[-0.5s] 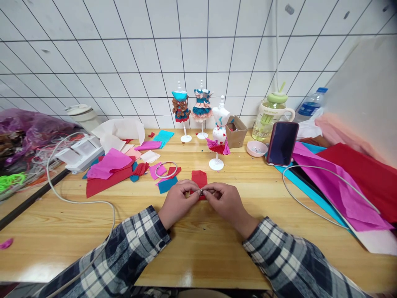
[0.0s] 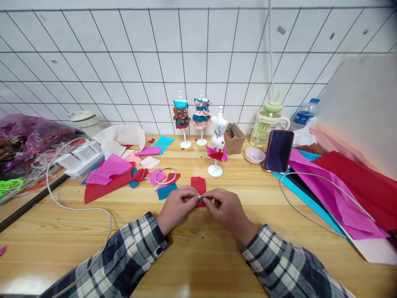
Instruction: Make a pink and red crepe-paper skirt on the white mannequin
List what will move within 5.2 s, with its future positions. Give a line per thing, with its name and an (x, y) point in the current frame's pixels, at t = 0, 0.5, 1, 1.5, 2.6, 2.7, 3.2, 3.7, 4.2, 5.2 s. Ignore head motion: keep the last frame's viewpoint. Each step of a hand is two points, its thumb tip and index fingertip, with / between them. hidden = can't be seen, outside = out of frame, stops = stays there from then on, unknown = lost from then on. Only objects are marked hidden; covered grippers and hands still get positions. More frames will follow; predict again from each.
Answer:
left hand: (200, 197)/(201, 202) (186, 201)/(197, 203) (190, 198)/(199, 201) (189, 196)/(196, 198) (196, 194)/(198, 194) (196, 193)/(198, 194) (197, 192)/(197, 196) (196, 197)/(197, 201) (197, 201)/(197, 205) (196, 197)/(196, 202)
right hand: (207, 197)/(202, 196) (266, 155)/(295, 154) (264, 154)/(290, 151) (280, 162)/(278, 158) (285, 164)/(290, 153) (299, 162)/(302, 153) (200, 204)/(194, 198) (201, 199)/(197, 197) (202, 202)/(201, 203) (204, 197)/(203, 199)

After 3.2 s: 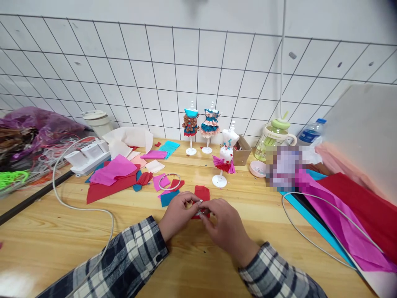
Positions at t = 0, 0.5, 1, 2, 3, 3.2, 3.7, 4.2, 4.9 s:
white tape backing strip: hidden hidden hidden hidden (206, 209) (209, 209) (213, 205) (248, 161) hidden
left hand: (202, 203)/(202, 206) (200, 207)/(201, 212) (201, 211)/(201, 216) (201, 208)/(201, 212) (202, 212)/(202, 215) (203, 215)/(207, 217) (205, 216)/(206, 220) (203, 219)/(204, 225) (203, 224)/(205, 228)
right hand: (205, 216)/(199, 209) (207, 210)/(202, 207) (206, 213)/(206, 215) (209, 208)/(208, 210) (207, 212)/(205, 211) (211, 208)/(211, 209) (218, 200)/(217, 202) (253, 158)/(254, 157) (242, 147)/(240, 146)

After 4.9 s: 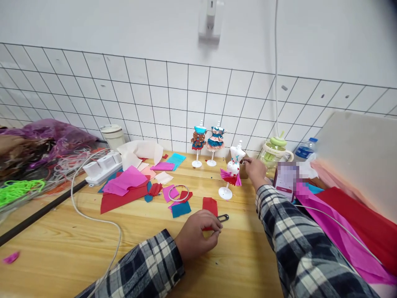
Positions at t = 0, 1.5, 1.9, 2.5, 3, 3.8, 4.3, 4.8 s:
left hand: (217, 233)/(220, 236) (215, 222)/(212, 224) (215, 222)/(212, 224) (217, 227)/(213, 229) (205, 232)/(210, 233) (213, 222)/(223, 217) (220, 222)/(224, 212) (224, 224)/(224, 225)
right hand: (246, 161)/(244, 159) (223, 221)/(216, 209) (227, 217)/(222, 213) (223, 227)/(220, 229) (227, 235)/(229, 240) (228, 218)/(223, 217) (235, 222)/(233, 202) (229, 223)/(224, 221)

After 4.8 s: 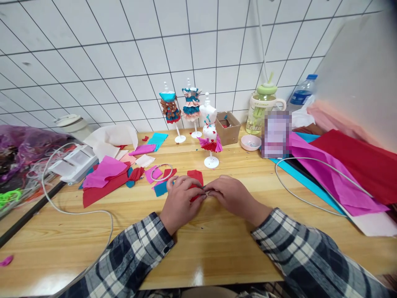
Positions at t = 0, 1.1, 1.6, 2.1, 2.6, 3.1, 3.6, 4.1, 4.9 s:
red crepe-paper strip: (195, 177) (195, 177) (195, 177) (195, 177) (195, 177) (193, 185) (198, 188) (199, 189) (198, 185)
black thread snips: hidden hidden hidden hidden (191, 192) (197, 204) (270, 170) (257, 167) (257, 167)
small pink crepe-paper piece: (153, 175) (153, 175) (153, 175) (153, 175) (153, 175) (153, 175) (144, 168) stops
thin tape roll: (161, 172) (161, 172) (161, 172) (161, 172) (161, 172) (161, 172) (149, 166) stops
left hand: (204, 195)/(205, 196) (230, 180)/(231, 173) (230, 179)/(228, 174) (228, 179)/(229, 172) (189, 181)/(195, 177) (190, 183)/(197, 179) (158, 177)/(162, 167) (192, 196)/(194, 194) (197, 204)/(198, 191)
right hand: (209, 193)/(204, 192) (229, 167)/(230, 165) (238, 167)/(237, 169) (241, 164)/(239, 166) (200, 200)/(195, 189) (203, 208)/(202, 207) (267, 174)/(266, 172) (222, 183)/(220, 182) (202, 202)/(199, 201)

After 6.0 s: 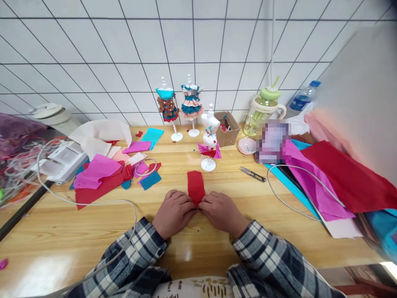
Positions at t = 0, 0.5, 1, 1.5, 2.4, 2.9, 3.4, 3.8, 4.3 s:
red crepe-paper strip: (196, 188) (196, 187) (195, 187) (195, 187) (203, 201) (195, 212) (192, 212) (203, 191) (203, 191)
small pink crepe-paper piece: (141, 169) (141, 169) (141, 169) (141, 169) (141, 169) (138, 171) (134, 172) (186, 203) (201, 200)
left hand: (196, 210)/(196, 211) (197, 210)/(197, 210) (195, 208)/(196, 210) (195, 207)/(196, 208) (195, 215)/(196, 215) (139, 179)/(136, 181) (127, 176)/(122, 172) (189, 211)/(190, 204) (194, 201)/(191, 204)
right hand: (201, 209)/(202, 210) (203, 206)/(202, 208) (202, 206)/(202, 209) (202, 206)/(201, 209) (202, 208)/(199, 208) (201, 207)/(197, 205) (198, 209)/(192, 201) (196, 209)/(189, 187) (201, 210)/(199, 201)

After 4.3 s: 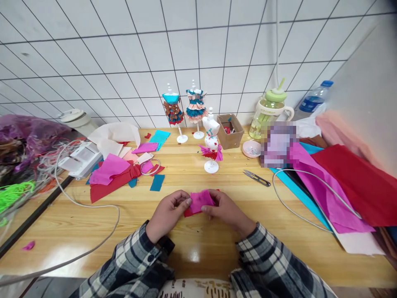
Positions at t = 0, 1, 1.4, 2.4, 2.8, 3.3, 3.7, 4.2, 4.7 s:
red crepe-paper strip: (189, 212) (189, 212) (189, 212) (189, 212) (189, 212) (187, 194) (173, 200) (176, 191) (185, 200)
small pink crepe-paper piece: (200, 200) (204, 201) (204, 202) (202, 201) (203, 200) (207, 197) (172, 165) (178, 166) (178, 166)
left hand: (194, 201)/(191, 204) (194, 200)/(190, 200) (192, 202)/(191, 198) (190, 203)/(189, 199) (191, 206)/(192, 201) (186, 202)/(189, 202) (187, 209)/(191, 207) (196, 214)/(196, 207) (130, 174)/(125, 173)
right hand: (200, 210)/(199, 201) (219, 201)/(222, 202) (220, 200)/(220, 201) (220, 201)/(222, 201) (220, 202)/(222, 202) (208, 195)/(208, 197) (172, 165)/(171, 164) (197, 204)/(193, 202) (195, 227)/(195, 216)

